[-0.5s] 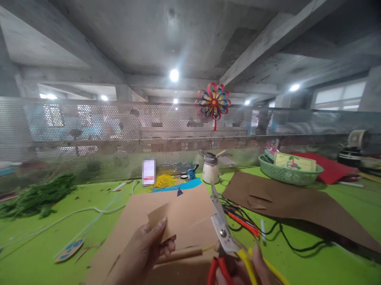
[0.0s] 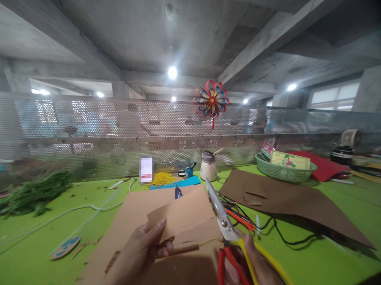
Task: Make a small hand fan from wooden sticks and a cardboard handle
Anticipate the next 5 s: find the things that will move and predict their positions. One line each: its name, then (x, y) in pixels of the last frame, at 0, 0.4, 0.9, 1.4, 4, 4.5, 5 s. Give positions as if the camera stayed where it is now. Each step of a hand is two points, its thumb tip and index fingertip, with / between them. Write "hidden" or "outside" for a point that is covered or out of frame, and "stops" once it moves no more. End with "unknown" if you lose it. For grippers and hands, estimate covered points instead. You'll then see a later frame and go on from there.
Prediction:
scissors with red and yellow handles: (230, 237) (268, 205) (278, 215) (271, 228) stops
small tan cardboard rectangle: (182, 215) (190, 250) outside outside hidden hidden outside
wooden stick bundle with cardboard handle: (175, 250) (175, 250) (175, 250) (175, 250) (175, 250) (145, 265) (150, 247)
left hand: (174, 219)/(169, 240) (179, 248)/(175, 284) outside outside unknown
right hand: (240, 239)/(219, 247) (269, 211)/(266, 203) (278, 218)/(279, 212) (266, 226)/(263, 224) (202, 254)/(199, 251) (172, 258)/(177, 259) (177, 244)/(178, 253)

